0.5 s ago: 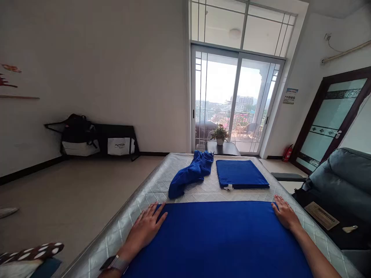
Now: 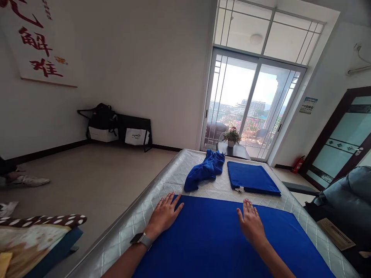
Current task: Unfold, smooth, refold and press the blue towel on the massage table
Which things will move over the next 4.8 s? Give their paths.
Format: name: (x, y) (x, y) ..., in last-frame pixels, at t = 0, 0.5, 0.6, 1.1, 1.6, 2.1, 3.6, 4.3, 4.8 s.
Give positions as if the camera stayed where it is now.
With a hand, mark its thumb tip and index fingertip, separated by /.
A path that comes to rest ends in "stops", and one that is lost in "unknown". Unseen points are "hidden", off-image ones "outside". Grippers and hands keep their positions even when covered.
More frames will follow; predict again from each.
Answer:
blue towel: (232, 238) (229, 241) (230, 240) (229, 242) (229, 241) (226, 243) (222, 242) stops
right hand: (238, 211)/(244, 200) (162, 241)/(178, 218) (162, 240)/(178, 218) (164, 240)/(180, 218) (173, 242)/(188, 220) (181, 242)/(196, 222) (223, 242)/(235, 227) (244, 245)/(255, 232) unknown

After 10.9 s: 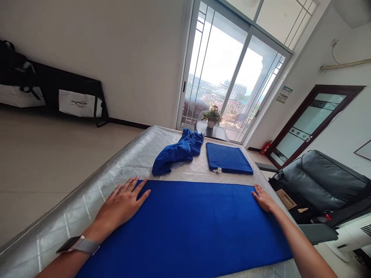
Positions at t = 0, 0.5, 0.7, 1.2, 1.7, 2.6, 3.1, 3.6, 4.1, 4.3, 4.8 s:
left hand: (145, 195)/(146, 180) (146, 194)/(145, 180) (146, 194)/(145, 180) (146, 195)/(147, 180) (146, 196)/(147, 182) (146, 194)/(146, 180) (145, 194)/(145, 180) (141, 198)/(146, 184) (142, 197)/(144, 182) (142, 197)/(145, 183) (139, 201)/(145, 187)
right hand: (253, 193)/(254, 185) (233, 190)/(235, 181) (194, 197)/(194, 186) (149, 200)/(154, 183) (150, 198)/(158, 182) (162, 193)/(171, 179) (175, 193)/(181, 179) unknown

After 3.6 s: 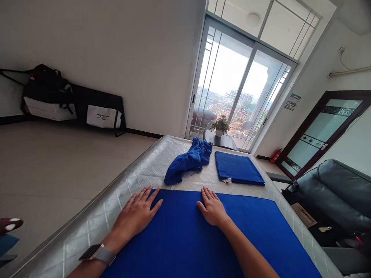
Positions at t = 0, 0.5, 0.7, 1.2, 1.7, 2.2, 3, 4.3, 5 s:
blue towel: (212, 233) (212, 233) (212, 233) (212, 233) (211, 233) (210, 233) (208, 233) (206, 237) (203, 239)
left hand: (153, 207)/(158, 193) (154, 207)/(156, 192) (154, 207)/(157, 192) (151, 210)/(156, 197) (151, 209)/(158, 198) (151, 210)/(158, 198) (150, 210)/(155, 195) (159, 201)/(158, 188) (158, 199)/(158, 187)

